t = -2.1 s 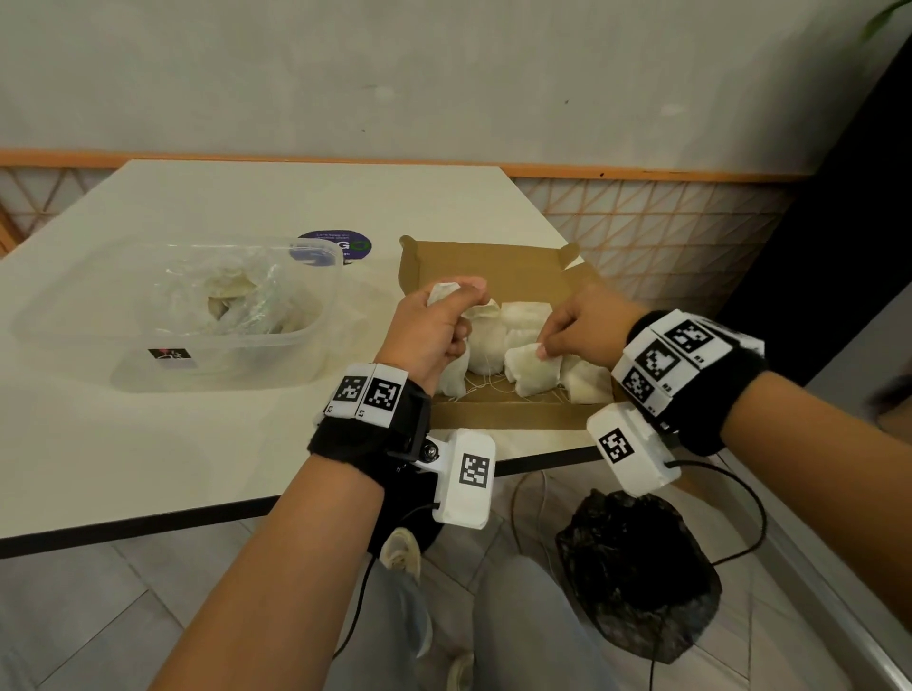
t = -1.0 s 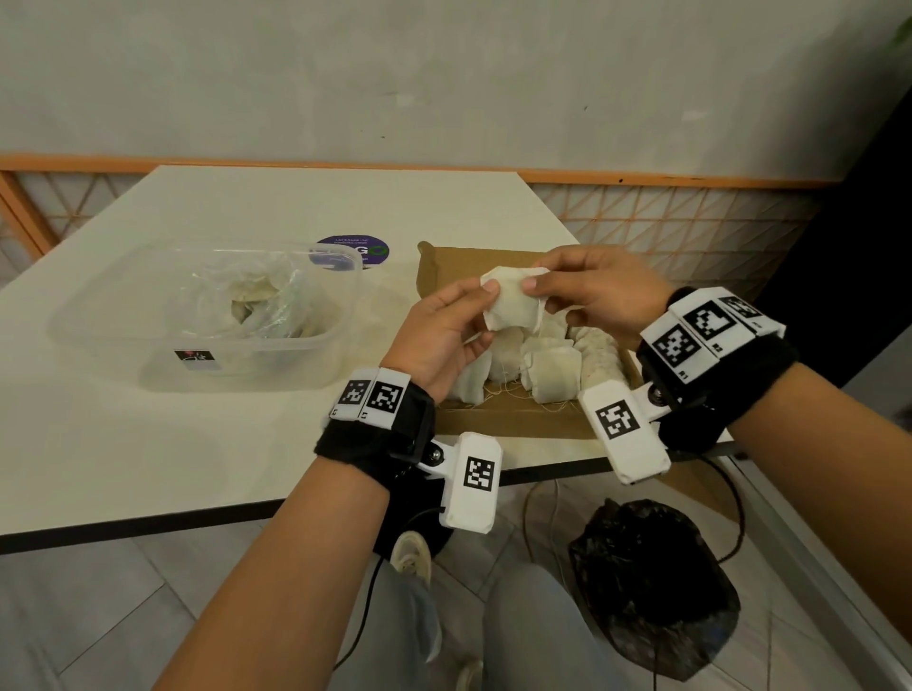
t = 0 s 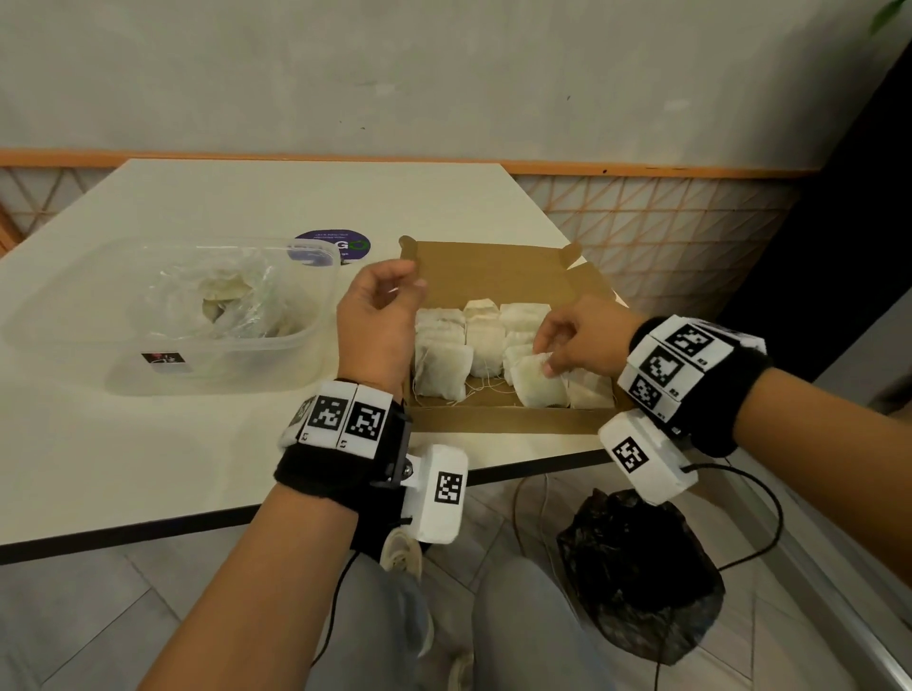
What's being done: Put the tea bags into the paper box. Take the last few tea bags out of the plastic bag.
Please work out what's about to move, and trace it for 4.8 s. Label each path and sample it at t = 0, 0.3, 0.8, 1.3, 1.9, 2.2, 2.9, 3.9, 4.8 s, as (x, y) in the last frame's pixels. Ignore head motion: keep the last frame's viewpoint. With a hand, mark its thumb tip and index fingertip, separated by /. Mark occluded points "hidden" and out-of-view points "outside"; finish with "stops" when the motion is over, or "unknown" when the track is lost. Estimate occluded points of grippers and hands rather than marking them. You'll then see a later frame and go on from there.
white tea bag: (537, 379) (531, 370) (528, 362) hidden hidden hidden hidden (534, 377) (534, 377)
clear plastic bag: (221, 301) (221, 301) (221, 301) (221, 301) (202, 300) (191, 288) (226, 298) (298, 317) (298, 317)
small bunch of tea bags: hidden hidden hidden hidden hidden (241, 277) (261, 258) (456, 195) (455, 335)
left hand: (423, 285)/(413, 265) (417, 350)/(415, 303) (416, 348)/(422, 304) (252, 220)/(257, 210) (232, 295)/(223, 296) (193, 304)/(227, 285) (222, 254)/(243, 264) (337, 166)/(345, 195) (479, 282)/(489, 290)
right hand: (540, 370)/(535, 350) (561, 385)/(531, 396) (537, 382)/(507, 383) (313, 346)/(274, 311) (239, 300)/(240, 273) (226, 308)/(243, 256) (262, 268)/(251, 236) (459, 188)/(446, 159) (495, 316)/(504, 307)

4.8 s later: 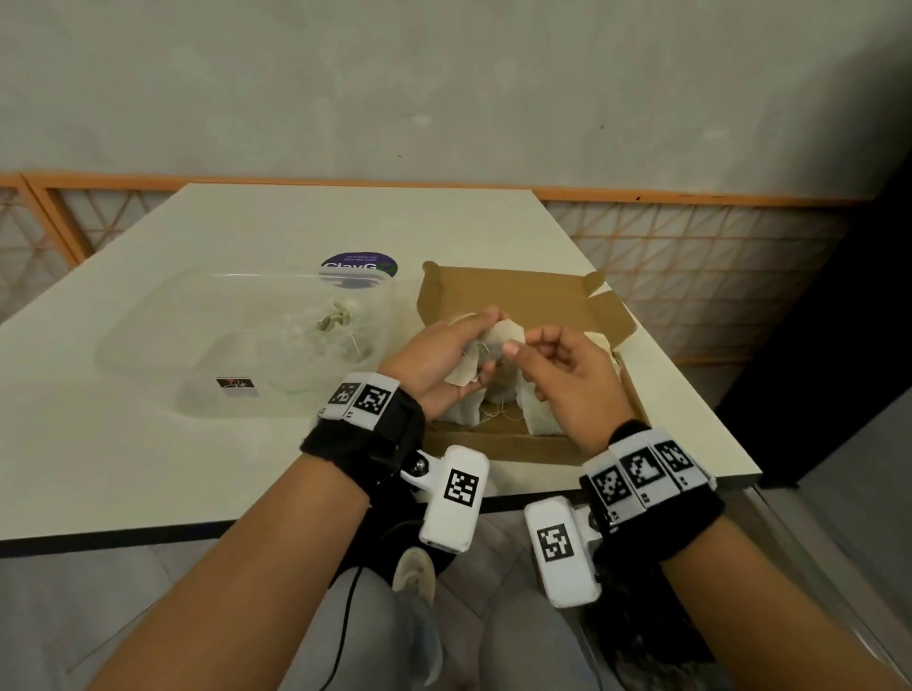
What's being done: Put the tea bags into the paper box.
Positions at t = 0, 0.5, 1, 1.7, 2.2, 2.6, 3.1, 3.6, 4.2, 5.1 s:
small bunch of tea bags: (467, 362) (468, 338) (462, 335) (453, 327) (457, 329) (449, 324) (459, 337) (453, 330) (455, 337) (463, 333)
tea bag with dark filling: (503, 336) (527, 344) (509, 317) (530, 344) (493, 382) stops
white tea bag: hidden hidden hidden hidden hidden hidden hidden (521, 302) (480, 316) (604, 405)
left hand: (494, 311)/(503, 319) (494, 307)/(506, 322) (500, 311)/(487, 315) (477, 300)/(487, 295) (472, 296)/(483, 296) (439, 284)/(483, 303) (443, 296)/(458, 312) (439, 296)/(451, 311) (454, 292)/(478, 312) (489, 305)/(476, 310)
right hand: (507, 345)/(517, 337) (553, 333)/(558, 326) (552, 327)/(554, 311) (544, 338)/(546, 329) (510, 372)/(505, 367) (448, 358)/(467, 338) (483, 332)/(488, 337) (525, 306)/(538, 299) (487, 323)/(492, 330) (622, 402)/(593, 378)

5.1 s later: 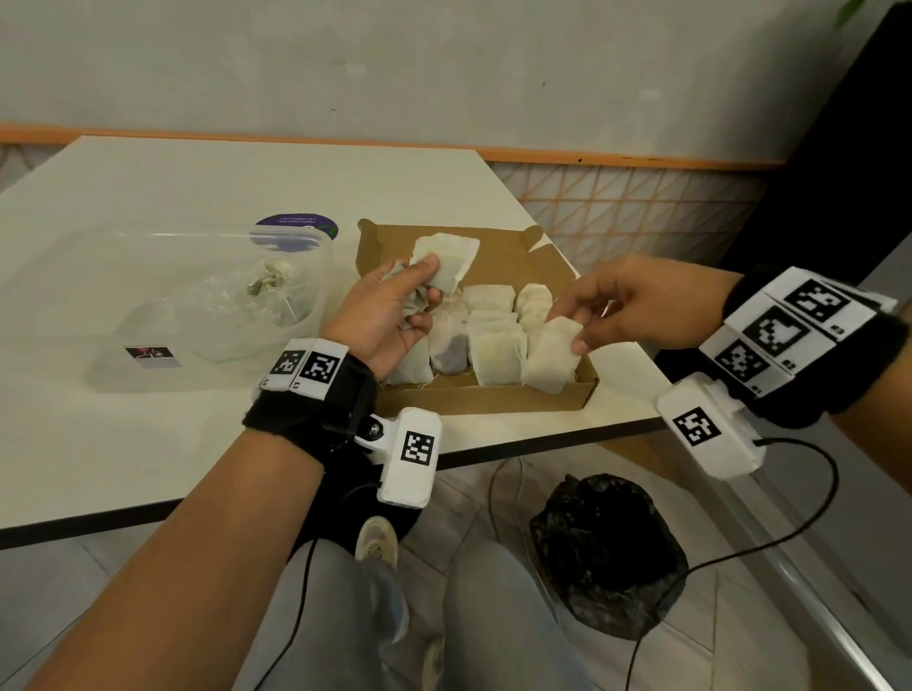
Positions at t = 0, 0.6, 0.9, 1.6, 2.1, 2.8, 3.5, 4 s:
white tea bag: (446, 261) (438, 256) (438, 256) (458, 259) (502, 354) (487, 351) (481, 356) (481, 356)
white tea bag: hidden hidden hidden hidden hidden hidden (400, 291) (435, 243)
left hand: (436, 260)/(423, 265) (429, 258)/(416, 264) (429, 258)/(416, 262) (456, 279)/(445, 268) (437, 249)/(437, 257) (430, 257)/(434, 259) (383, 247)/(433, 241) (383, 232)/(400, 240)
right hand: (570, 351)/(542, 330) (548, 325)/(553, 334) (548, 349)/(544, 349) (469, 266)/(485, 258) (505, 342)/(503, 335) (509, 366)/(492, 366) (400, 287)/(427, 285) (455, 226)/(456, 227)

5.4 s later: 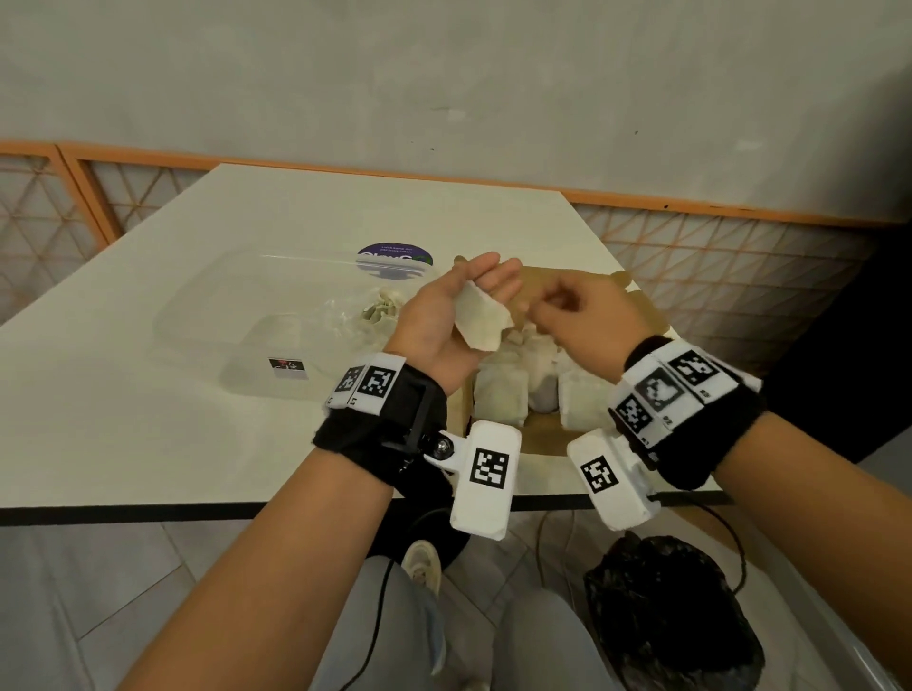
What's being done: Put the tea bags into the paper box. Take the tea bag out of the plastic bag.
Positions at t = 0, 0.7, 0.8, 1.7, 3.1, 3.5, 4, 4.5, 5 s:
clear plastic bag: (362, 319) (362, 319) (362, 319) (362, 319) (346, 299) (353, 292) (366, 291) (356, 287) (354, 281)
white tea bag: (480, 316) (585, 324) (603, 365) (589, 404) hidden hidden hidden (590, 408) (590, 408)
large bunch of tea bags: hidden hidden hidden hidden (386, 281) (391, 275) (394, 270) (421, 232) (395, 239)
left hand: (473, 265)/(505, 259) (511, 301)/(509, 291) (505, 313)/(503, 293) (504, 299)/(512, 278) (341, 262)/(365, 275) (323, 228)/(364, 255) (346, 311)/(380, 265) (331, 307)/(360, 260) (331, 299)/(349, 274)
right hand: (521, 304)/(528, 311) (590, 312)/(586, 306) (605, 348)/(596, 344) (598, 412)/(580, 389) (380, 325)/(376, 243) (379, 300)/(356, 266) (374, 306)/(363, 247) (403, 236)/(403, 215) (371, 244)/(371, 205)

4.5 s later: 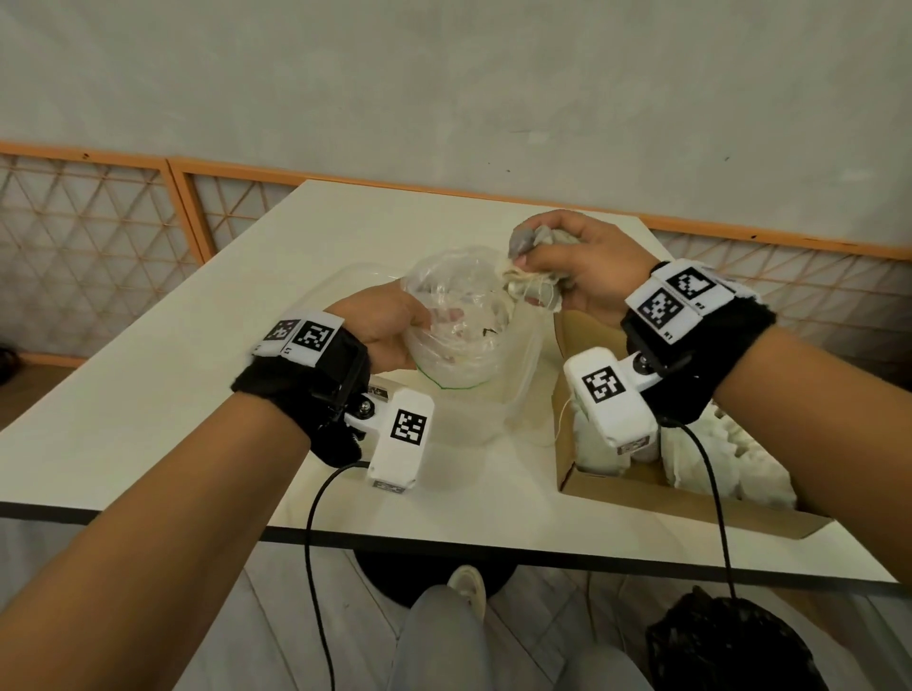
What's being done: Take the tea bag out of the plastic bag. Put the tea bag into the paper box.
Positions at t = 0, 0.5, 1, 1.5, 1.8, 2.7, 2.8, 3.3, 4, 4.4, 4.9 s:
clear plastic bag: (459, 318) (460, 312) (462, 326) (437, 359) stops
large bunch of tea bags: (536, 268) (505, 272) (478, 275) (451, 329) (479, 304) (461, 353) (453, 352) (504, 293) (669, 281) (660, 355) (651, 366)
left hand: (429, 335)/(459, 288) (431, 327)/(449, 303) (436, 332)/(396, 303) (396, 332)/(414, 309) (398, 321)/(433, 307) (417, 341)/(437, 333) (416, 335)/(426, 341) (399, 311)/(422, 280) (670, 219)/(725, 262) (656, 295)/(705, 321) (647, 325)/(667, 353)
right hand: (515, 271)/(520, 250) (481, 276)/(483, 237) (448, 281)/(460, 255) (459, 333)/(457, 322) (468, 312)/(460, 305) (447, 380)/(471, 373) (440, 383)/(469, 367) (489, 310)/(495, 291) (653, 290)/(649, 273) (670, 370)/(665, 306) (654, 420)/(674, 395)

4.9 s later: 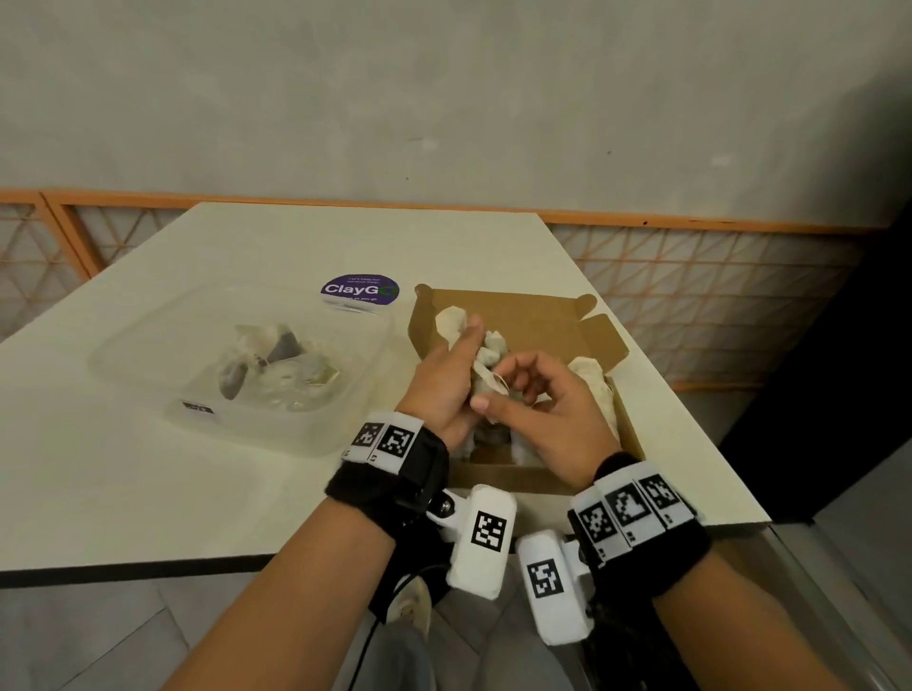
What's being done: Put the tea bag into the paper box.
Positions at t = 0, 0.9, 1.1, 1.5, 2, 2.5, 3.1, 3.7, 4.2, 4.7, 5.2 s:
large bunch of tea bags: (477, 353) (429, 321) (415, 333) (409, 350) (416, 342) (429, 354) (449, 348) (428, 350) (419, 329) (416, 349) (437, 355)
white tea bag: hidden (585, 341) (486, 391) (438, 442) (434, 446) (434, 446) (434, 446) (434, 446) hidden hidden hidden
white tea bag: hidden hidden hidden hidden hidden (480, 340) (496, 343) (476, 427) (443, 427) (438, 436) (442, 435)
left hand: (478, 315)/(500, 339) (433, 280)/(444, 291) (425, 293)/(433, 305) (413, 310)/(424, 318) (400, 301)/(424, 317) (430, 320)/(441, 324) (492, 356)/(486, 346) (437, 314)/(443, 326) (419, 292)/(428, 303) (411, 311)/(428, 324) (432, 327)/(462, 326)
right hand: (473, 405)/(491, 378) (599, 342)/(600, 339) (500, 381)/(512, 376) (452, 438)/(463, 431) (461, 383)/(480, 373) (493, 354)/(502, 349) (489, 344)/(498, 330) (475, 425)/(476, 414) (462, 405)/(474, 382) (448, 443)/(434, 438) (431, 363)/(445, 339)

